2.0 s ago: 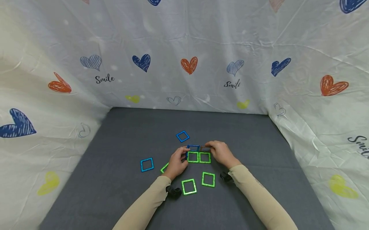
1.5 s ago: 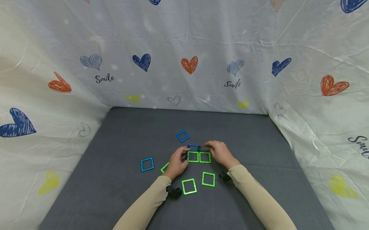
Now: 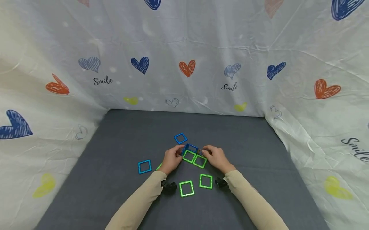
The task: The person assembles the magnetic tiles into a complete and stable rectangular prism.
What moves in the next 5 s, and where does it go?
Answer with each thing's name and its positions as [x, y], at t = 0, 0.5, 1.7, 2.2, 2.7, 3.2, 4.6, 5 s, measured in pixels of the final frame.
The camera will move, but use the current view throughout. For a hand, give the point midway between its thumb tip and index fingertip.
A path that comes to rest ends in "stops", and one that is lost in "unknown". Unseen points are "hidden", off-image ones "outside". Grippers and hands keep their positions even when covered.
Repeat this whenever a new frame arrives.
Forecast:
purple square magnetic tile: [203, 154] [202, 159] stops
left hand: [182, 152] [181, 148] [184, 147] [181, 139] [184, 139] [184, 141] [180, 141] [182, 146]
right hand: [201, 150] [200, 153] [198, 158] stops

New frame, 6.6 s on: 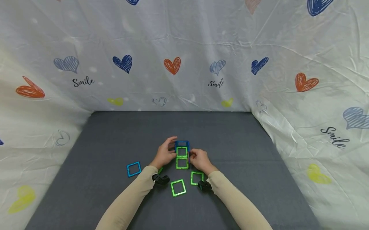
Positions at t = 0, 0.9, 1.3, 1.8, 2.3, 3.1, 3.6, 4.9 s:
green square magnetic tile: [160, 171] [160, 171] [160, 171] [160, 171] [160, 171] [158, 170] [159, 169] [166, 155]
left hand: [175, 145] [175, 146] [176, 146] [176, 147] [171, 148] [161, 169] [159, 168] [166, 156]

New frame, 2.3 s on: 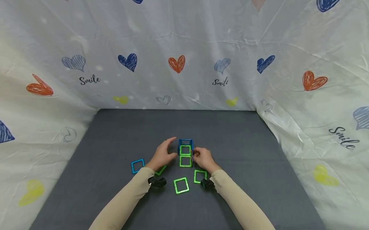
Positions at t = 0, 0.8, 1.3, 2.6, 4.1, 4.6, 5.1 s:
green square magnetic tile: [160, 169] [162, 167] [162, 166] [169, 153] [189, 144] stops
left hand: [175, 146] [164, 166] [162, 166] [170, 154] [190, 144] stops

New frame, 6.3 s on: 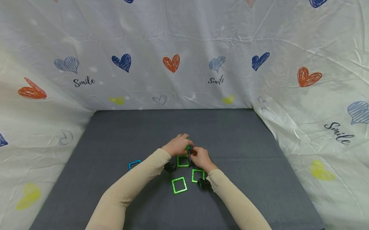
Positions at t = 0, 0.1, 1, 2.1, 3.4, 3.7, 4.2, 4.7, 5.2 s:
green square magnetic tile: [179, 185] [179, 185] [179, 185] [179, 185] [179, 177] [174, 171] [171, 163] [171, 159] [174, 159]
left hand: [189, 149] [190, 150] [189, 150] [187, 162] [180, 178] [176, 171] [173, 163] [173, 160] [174, 159]

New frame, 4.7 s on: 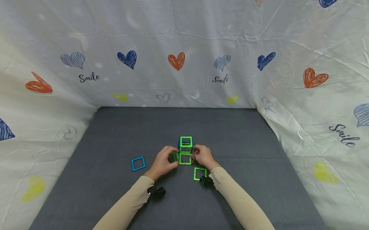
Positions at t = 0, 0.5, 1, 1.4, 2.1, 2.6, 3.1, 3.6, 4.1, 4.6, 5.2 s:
left hand: [176, 157] [177, 157] [178, 157] [179, 157] [180, 157] [180, 153] [191, 147] [191, 147] [191, 147] [191, 148] [195, 152]

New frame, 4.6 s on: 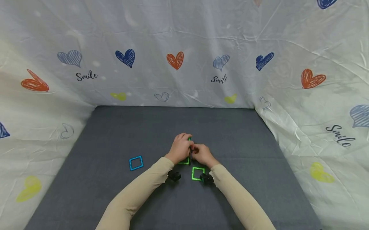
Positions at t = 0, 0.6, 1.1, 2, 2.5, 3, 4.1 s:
green square magnetic tile: [198, 174] [198, 174] [198, 174] [195, 178] [184, 181] [181, 179] [183, 164]
left hand: [189, 147] [193, 152] [194, 176] [196, 180] [185, 185] [180, 184] [185, 168]

